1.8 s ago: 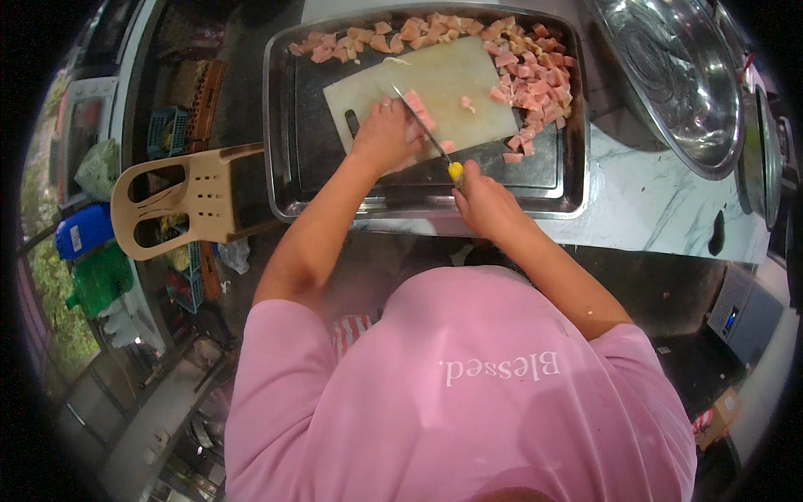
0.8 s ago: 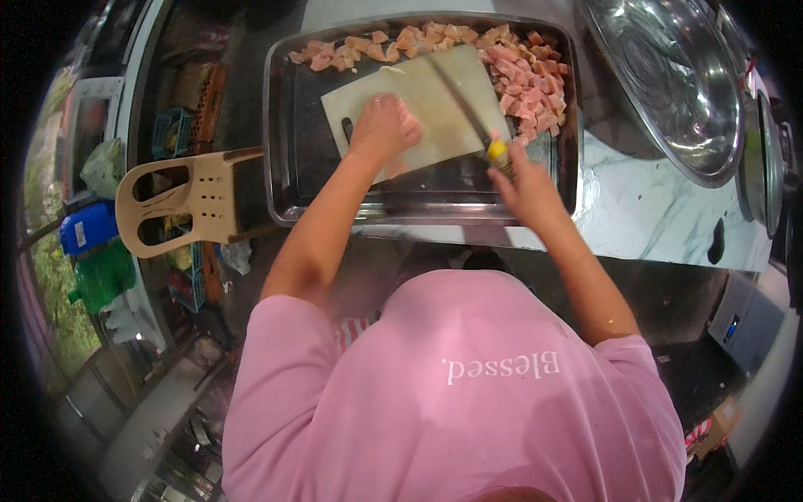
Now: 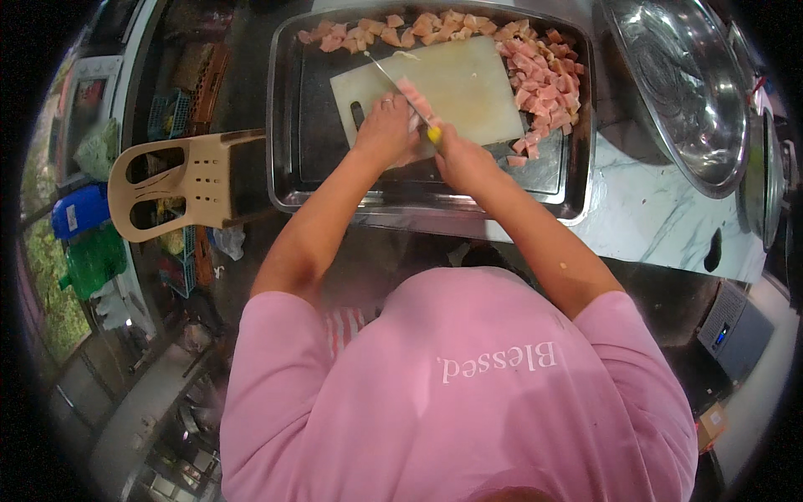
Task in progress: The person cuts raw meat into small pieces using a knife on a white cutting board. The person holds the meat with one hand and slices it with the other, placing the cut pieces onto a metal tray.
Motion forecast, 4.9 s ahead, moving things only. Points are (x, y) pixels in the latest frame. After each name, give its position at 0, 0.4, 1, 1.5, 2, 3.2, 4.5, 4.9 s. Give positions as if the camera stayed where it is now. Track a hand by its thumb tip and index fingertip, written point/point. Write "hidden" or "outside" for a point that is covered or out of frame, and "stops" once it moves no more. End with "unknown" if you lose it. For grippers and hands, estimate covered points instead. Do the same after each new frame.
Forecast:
yellow-handled knife: (419, 115) (515, 105) (452, 157) (433, 128) (471, 138) (412, 115) (456, 163) (458, 154)
left hand: (413, 134)/(398, 107) (420, 125)/(397, 103) (414, 135)/(389, 111) (412, 130)/(391, 110) (405, 125)/(382, 106) (410, 124)/(402, 110) (390, 128)/(380, 119) (402, 131)/(390, 126)
right hand: (439, 154)/(445, 137) (514, 146)/(527, 137) (473, 197)/(483, 176) (455, 161)/(460, 140) (490, 177)/(503, 158) (442, 145)/(441, 127) (483, 200)/(491, 181) (482, 191)/(491, 172)

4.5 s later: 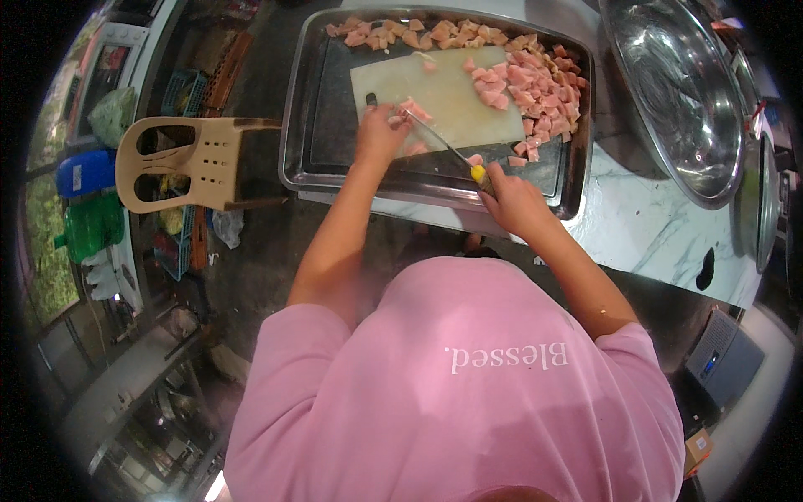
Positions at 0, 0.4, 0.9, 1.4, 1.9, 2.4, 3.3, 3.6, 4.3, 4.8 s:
yellow-handled knife: (462, 158) (464, 151) (491, 149) (507, 164) (511, 167) (503, 177) (514, 164) (567, 168) (579, 197) (571, 208)
left hand: (402, 122)/(394, 112) (413, 126)/(402, 120) (437, 111)/(427, 102) (436, 109)/(430, 100) (436, 108)/(435, 101) (447, 115)/(444, 113) (403, 138)/(392, 127) (411, 146)/(396, 126) (504, 64)/(484, 51) (344, 26)/(317, 28)
right hand: (484, 195)/(493, 177) (484, 187)/(494, 170) (503, 189)/(515, 167) (515, 203)/(528, 187) (520, 207)/(532, 192) (514, 215)/(527, 198) (527, 203)/(537, 187) (571, 209)/(583, 197) (580, 237)/(589, 228) (565, 245)/(574, 240)

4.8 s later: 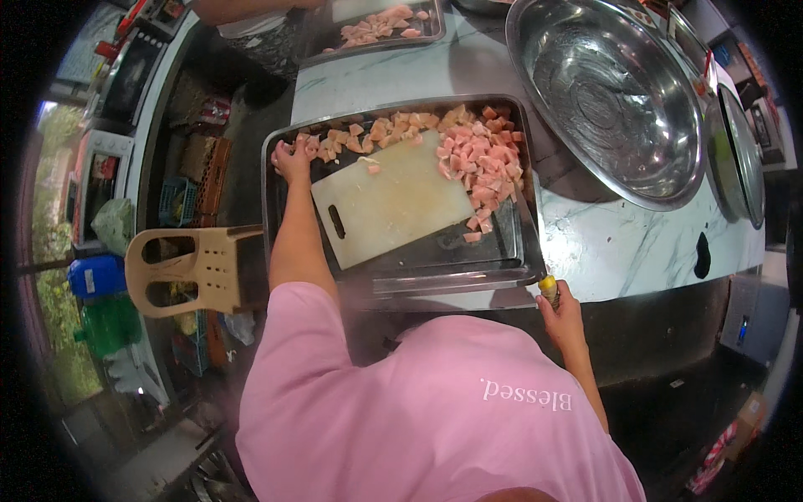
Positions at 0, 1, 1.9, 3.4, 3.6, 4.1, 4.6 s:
yellow-handled knife: (538, 261) (531, 254) (574, 248) (523, 243) (523, 247) (529, 242) (519, 235)
raw chicken breast: hidden hidden outside outside outside outside (399, 178)
left hand: (302, 137)/(280, 140) (477, 171)/(481, 141) (454, 242)/(452, 217) outside (480, 2)/outside outside (377, 157)/(365, 151)
right hand: (539, 298)/(549, 290) (521, 283)/(535, 280) (579, 282)/(588, 268) (549, 286)/(554, 261) (548, 287)/(553, 262) (551, 281)/(556, 257) (534, 267)/(535, 242)

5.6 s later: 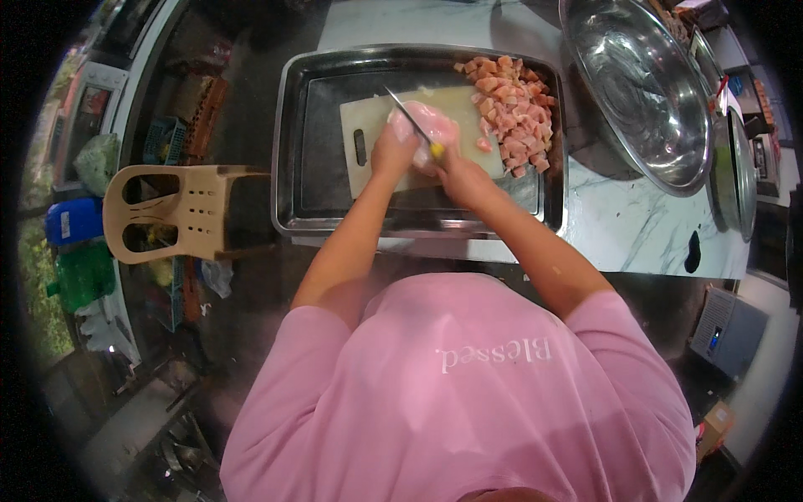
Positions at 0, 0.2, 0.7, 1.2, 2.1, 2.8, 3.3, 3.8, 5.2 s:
yellow-handled knife: (427, 138) (430, 148) (437, 150) (468, 144) (416, 140) (426, 152) (464, 163) (459, 162) (443, 176)
raw chicken breast: (423, 133) (419, 135) (413, 146) (406, 139) (400, 132) (402, 119) (398, 112) (400, 168) (405, 146)
left hand: (414, 137)/(396, 128) (409, 133)/(389, 126) (401, 144)/(396, 133) (398, 144)/(384, 134) (396, 133)/(387, 135) (395, 132)/(382, 117) (385, 94)/(377, 79) (386, 149)/(385, 149) (392, 142)/(380, 134)
right hand: (438, 170)/(446, 152) (440, 181)/(450, 162) (451, 181)/(460, 153) (479, 184)/(490, 160) (429, 169)/(440, 157) (435, 175)/(445, 159) (484, 193)/(487, 176) (473, 201)/(485, 184) (463, 208)/(472, 192)

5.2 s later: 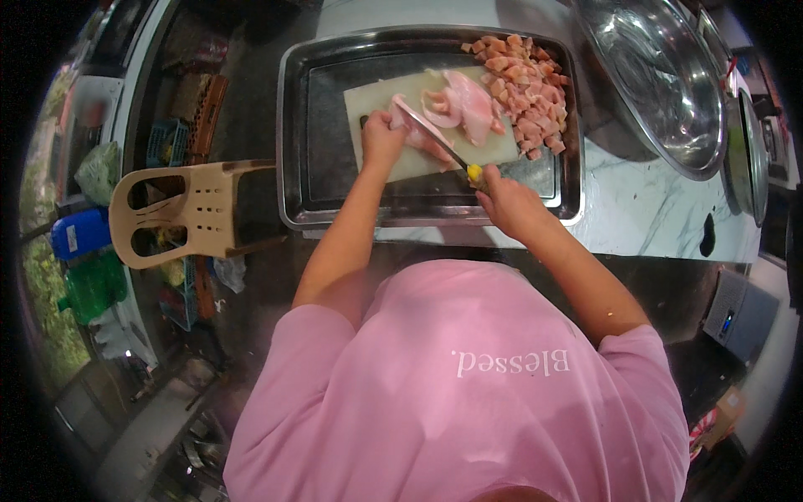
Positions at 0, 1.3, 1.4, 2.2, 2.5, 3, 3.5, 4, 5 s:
yellow-handled knife: (459, 161) (469, 138) (474, 132) (479, 137) (443, 160) (437, 160) (442, 161) (453, 129) (508, 159)
raw chicken breast: (418, 131) (391, 107) (394, 107) (398, 124) (399, 125) (398, 127) (399, 123) (389, 130) (389, 98)
left hand: (403, 126)/(390, 118) (389, 106)/(379, 94) (391, 108)/(382, 97) (415, 135)/(410, 116) (388, 120)/(373, 115) (387, 122)/(380, 123) (398, 128)/(391, 130) (395, 124)/(376, 121) (422, 92)/(404, 87)
right hand: (480, 194)/(490, 178) (482, 162)/(478, 156) (486, 157)/(481, 150) (497, 180)/(506, 157) (465, 196)/(474, 175) (458, 192)/(468, 177) (456, 190)/(465, 171) (468, 160)/(474, 142) (517, 200)/(528, 183)

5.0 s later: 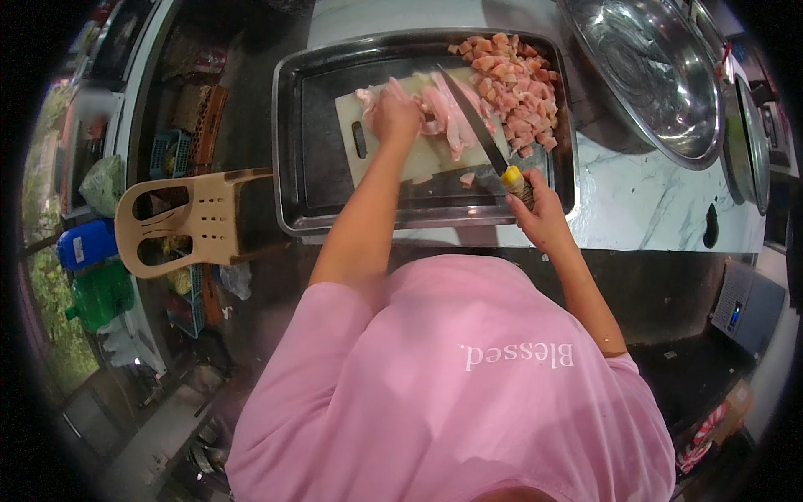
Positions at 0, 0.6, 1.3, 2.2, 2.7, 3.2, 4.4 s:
yellow-handled knife: (497, 158) (490, 163) (451, 173) (452, 150) (432, 160) (447, 150) (445, 153)
raw chicken breast: (380, 104) (373, 101) (396, 127) (399, 133) (394, 136) (398, 132) (392, 134)
left hand: (411, 97)/(394, 93) (387, 111)/(355, 97) (400, 141)/(389, 126) (404, 134)/(393, 120) (402, 142)/(395, 131) (403, 133)/(389, 121) (399, 137)/(382, 129)
right hand: (508, 199)/(519, 181) (504, 202)/(512, 187) (473, 209)/(480, 186) (474, 189)/(480, 167) (450, 192)/(456, 173) (467, 189)/(475, 170) (465, 187)/(472, 168)

